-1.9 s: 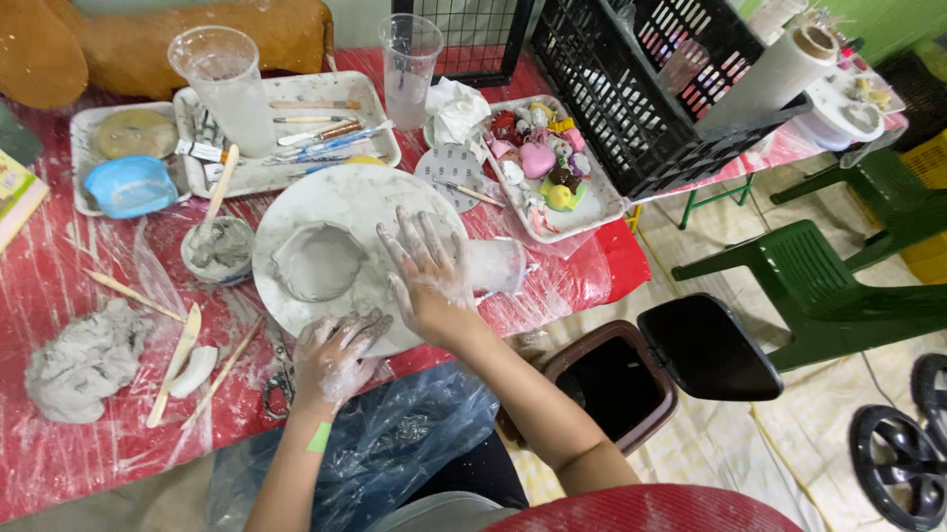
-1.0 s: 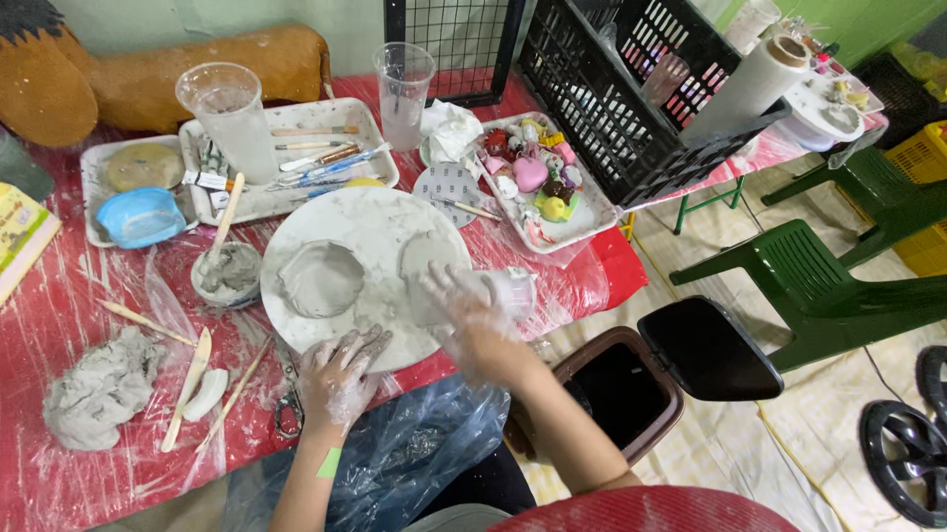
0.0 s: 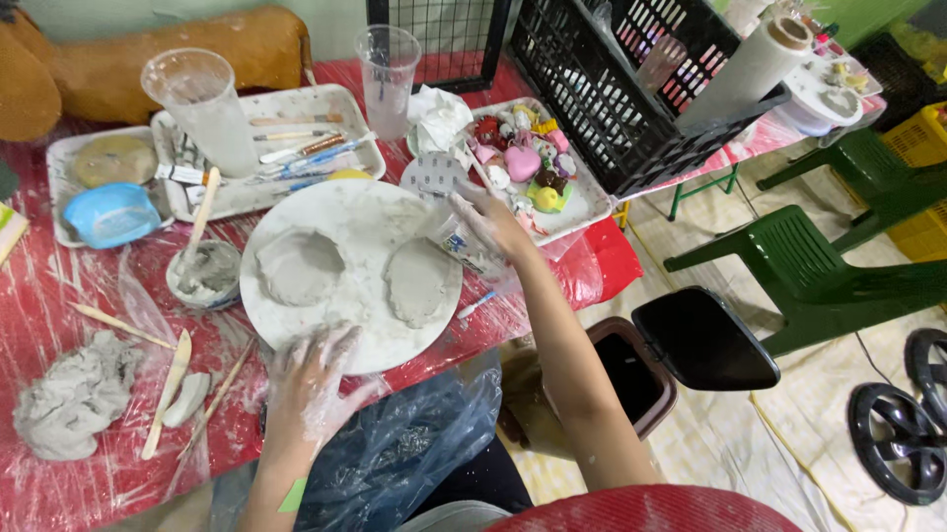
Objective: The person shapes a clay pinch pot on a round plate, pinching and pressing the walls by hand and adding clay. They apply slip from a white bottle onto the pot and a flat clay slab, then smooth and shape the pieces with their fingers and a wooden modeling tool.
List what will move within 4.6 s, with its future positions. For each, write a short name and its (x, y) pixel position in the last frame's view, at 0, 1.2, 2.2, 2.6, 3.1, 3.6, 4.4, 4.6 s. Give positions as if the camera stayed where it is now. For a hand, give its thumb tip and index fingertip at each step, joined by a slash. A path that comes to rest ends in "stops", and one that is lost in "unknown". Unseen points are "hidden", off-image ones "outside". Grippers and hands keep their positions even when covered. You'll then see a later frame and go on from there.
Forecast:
gray clay pinch pot: (300, 266) (308, 243) (305, 238) (310, 237) (310, 237) (309, 242) (308, 256) (309, 254)
flat gray clay slab: (417, 282) (406, 299) (399, 285) (399, 299) (396, 296) (400, 296) (417, 292) (415, 296)
white labeled plastic bottle: (473, 247) (498, 268) stops
left hand: (375, 388)/(353, 333) (410, 351)/(367, 298) (377, 353)/(365, 326) (405, 359)/(376, 334) (357, 340)/(359, 320) (367, 350)/(360, 324) (358, 342)/(368, 325) (355, 339)/(365, 324)
right hand: (454, 201)/(457, 186) (395, 297)/(391, 249) (441, 264)/(441, 234) (432, 294)/(439, 264) (375, 347)/(420, 257) (407, 339)/(432, 251) (426, 328)/(445, 250) (442, 308)/(442, 241)

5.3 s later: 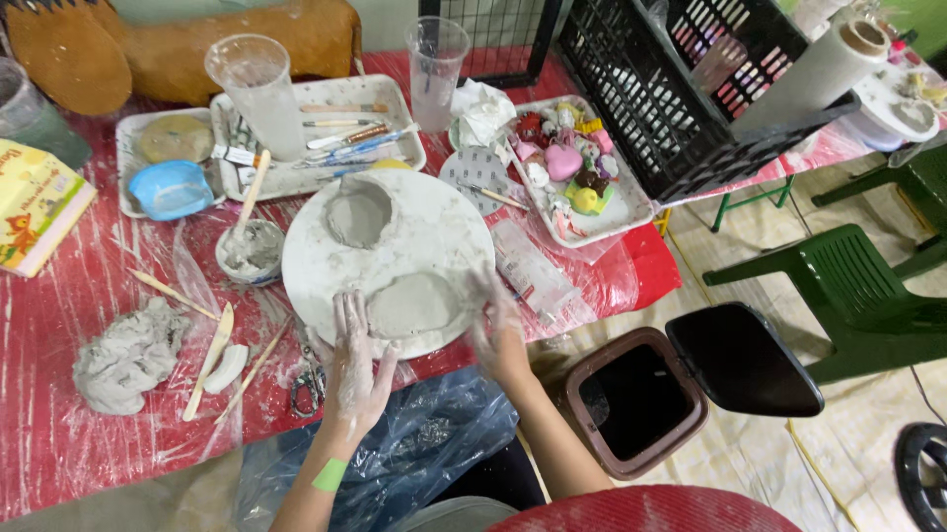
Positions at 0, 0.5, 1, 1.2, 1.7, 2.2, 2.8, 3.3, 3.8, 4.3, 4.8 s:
gray clay pinch pot: (358, 213) (344, 221) (344, 221) (344, 221) (344, 221) (344, 221) (344, 233) (343, 261) stops
flat gray clay slab: (411, 304) (416, 303) (416, 299) (414, 306) (418, 304) (436, 291) (453, 274) (453, 279) (447, 261) stops
white labeled plastic bottle: (533, 270) (533, 270) (533, 270) (533, 270) (533, 270) (533, 270) (533, 270) (557, 258) (484, 245) (491, 288) (480, 237)
left hand: (399, 345)/(353, 293) (397, 340)/(361, 293) (414, 330)/(371, 269) (408, 334)/(367, 273) (411, 344)/(366, 286) (426, 325)/(405, 275) (492, 278)/(493, 237) (517, 284)/(521, 234) (424, 363)/(407, 310) (408, 353)/(413, 323) (414, 352)/(412, 321)
right hand: (477, 314)/(492, 265) (464, 319)/(464, 266) (417, 295)/(401, 268) (420, 304)/(402, 278) (421, 302)/(395, 283) (477, 296)/(481, 266) (547, 269)/(570, 237) (534, 283)/(567, 232) (467, 278)/(474, 220) (442, 297)/(440, 255) (436, 215)/(435, 185)

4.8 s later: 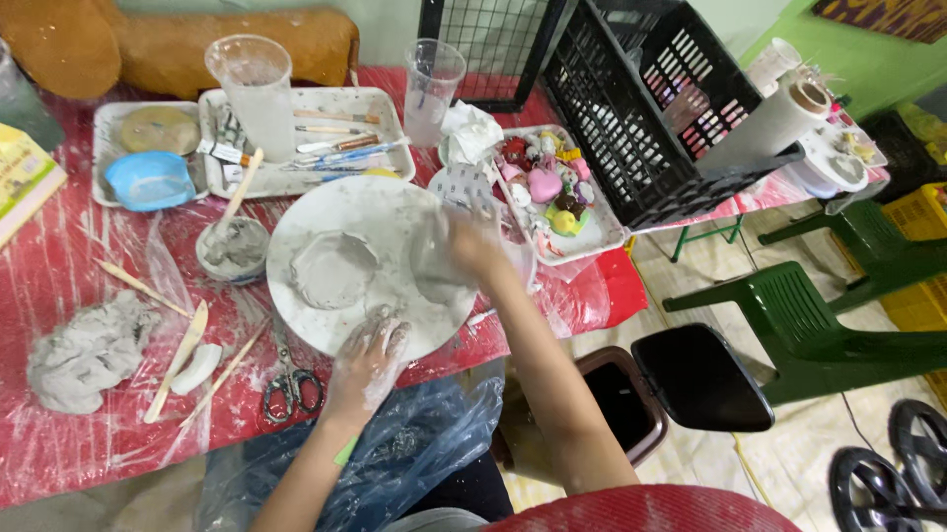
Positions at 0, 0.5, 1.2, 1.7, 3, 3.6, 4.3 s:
white labeled plastic bottle: (471, 251) (468, 231) (473, 251) (471, 222) (508, 261) stops
wooden modeling tool: (225, 372) (225, 372) (225, 372) (225, 372) (248, 354) (494, 288) (424, 222)
left hand: (401, 361)/(401, 330) (395, 360)/(402, 328) (401, 366)/(404, 334) (396, 368)/(409, 332) (240, 366)/(225, 350) (446, 356)/(440, 311) (435, 343)/(436, 307)
right hand: (431, 228)/(430, 199) (436, 157)/(442, 154) (412, 214)/(417, 179) (443, 158)/(452, 147) (476, 294)/(484, 274) (510, 274)/(490, 275) (407, 218)/(410, 208)

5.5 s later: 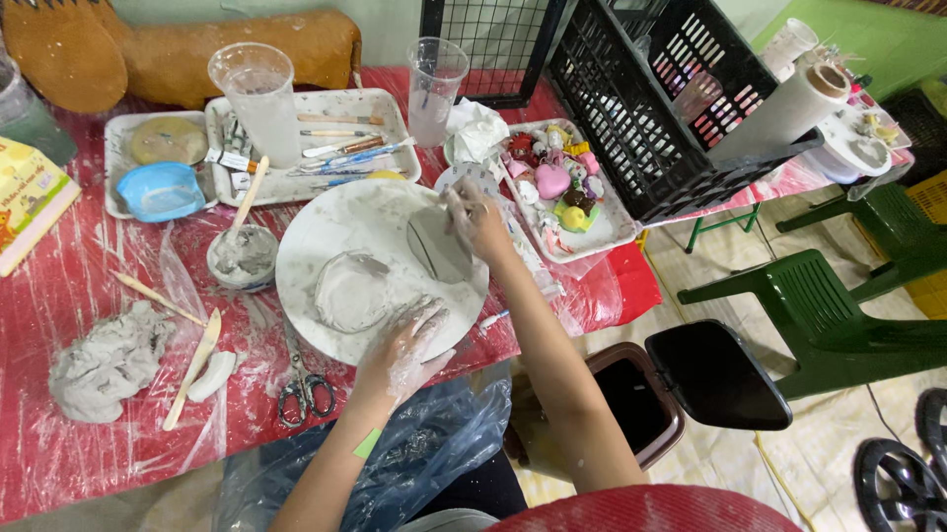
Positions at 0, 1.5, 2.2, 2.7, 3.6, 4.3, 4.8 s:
gray clay pinch pot: (355, 291) (343, 266) (347, 273) (368, 298) (355, 292) stops
wooden modeling tool: (459, 214) (482, 253) (494, 263) (467, 330) (437, 284) (449, 230) (422, 173)
left hand: (449, 352)/(442, 311) (417, 294)/(414, 288) (415, 303)/(429, 270) (427, 378)/(428, 342) (425, 367)/(436, 343) (412, 364)/(411, 345) (383, 349)/(372, 327)
right hand: (448, 194)/(447, 201) (466, 256)/(470, 244) (486, 264)/(478, 251) (459, 329)/(471, 322) (424, 281)/(425, 265) (434, 251)/(424, 232) (391, 175)/(401, 173)

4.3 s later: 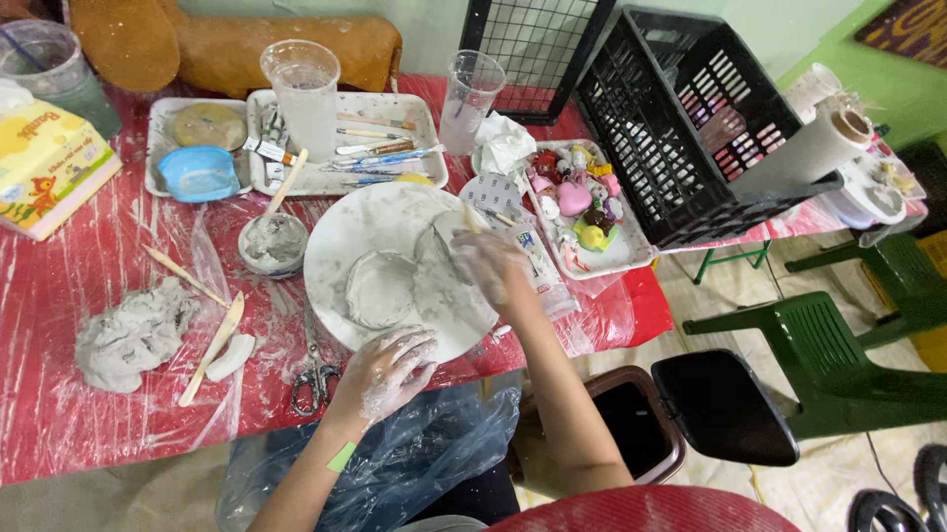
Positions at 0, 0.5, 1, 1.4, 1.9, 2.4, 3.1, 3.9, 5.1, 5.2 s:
gray clay pinch pot: (385, 290) (385, 290) (385, 290) (385, 290) (385, 271) (393, 259) stops
flat gray clay slab: (454, 241) (454, 241) (454, 241) (454, 241) (454, 241) (454, 241) (454, 241) (454, 241) (480, 296) (475, 271)
wooden modeling tool: (481, 236) (460, 179) (512, 326) (519, 335) (511, 329) (503, 318) (516, 273) (493, 317) (561, 322) (543, 284)
left hand: (431, 365)/(433, 346) (407, 347)/(400, 323) (168, 338)/(168, 346) (323, 346)/(319, 334) (439, 363)/(448, 335) (442, 365)/(458, 343) (432, 368)/(452, 347) (437, 363)/(454, 344) (464, 277)/(472, 265) (447, 264)/(450, 250)
right hand: (463, 256)/(455, 236) (427, 178)/(438, 177) (495, 303)/(479, 290) (525, 338)/(521, 315) (518, 338)/(513, 326) (497, 323)/(497, 316) (513, 278)/(509, 268) (493, 327)/(496, 323) (558, 322)/(569, 321) (545, 303)/(552, 298)

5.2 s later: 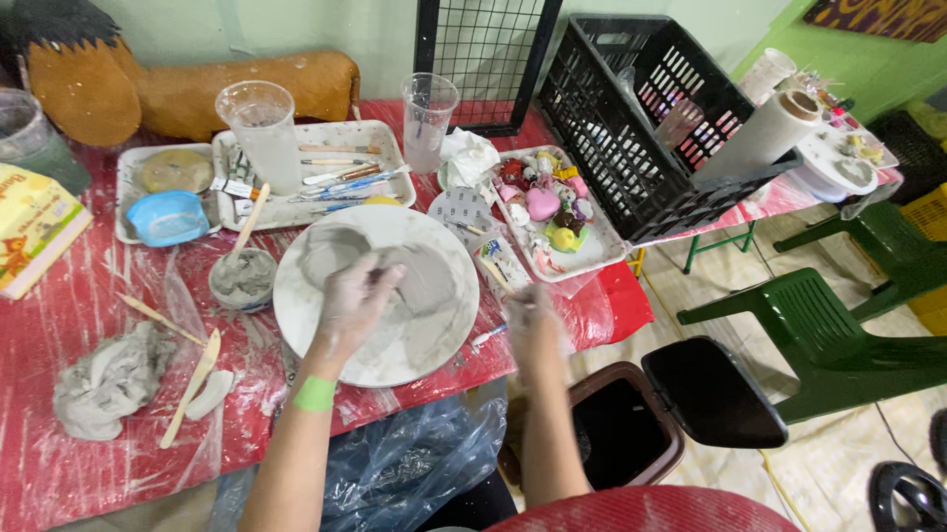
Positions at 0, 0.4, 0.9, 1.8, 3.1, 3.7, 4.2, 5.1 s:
flat gray clay slab: (419, 279) (255, 294) (359, 322) (384, 315) (408, 313) stops
white labeled plastic bottle: (502, 270) (502, 270) (502, 270) (502, 270) (502, 270) (502, 270) (502, 270) (521, 238)
wooden modeling tool: (505, 287) (430, 257) (386, 231) stops
left hand: (397, 276)/(401, 262) (236, 323)/(225, 292) (328, 347)/(323, 327) (379, 360)/(377, 346) (187, 374)/(179, 366) (211, 374)/(208, 364) (297, 385)/(283, 360) (325, 383)/(313, 357)
right hand: (507, 305)/(514, 299) (434, 286)/(435, 261) (389, 319)/(385, 303) (389, 295)/(387, 261) (469, 285)/(467, 272) (443, 245)/(438, 223) (499, 327)/(531, 286) (512, 248)/(536, 223)

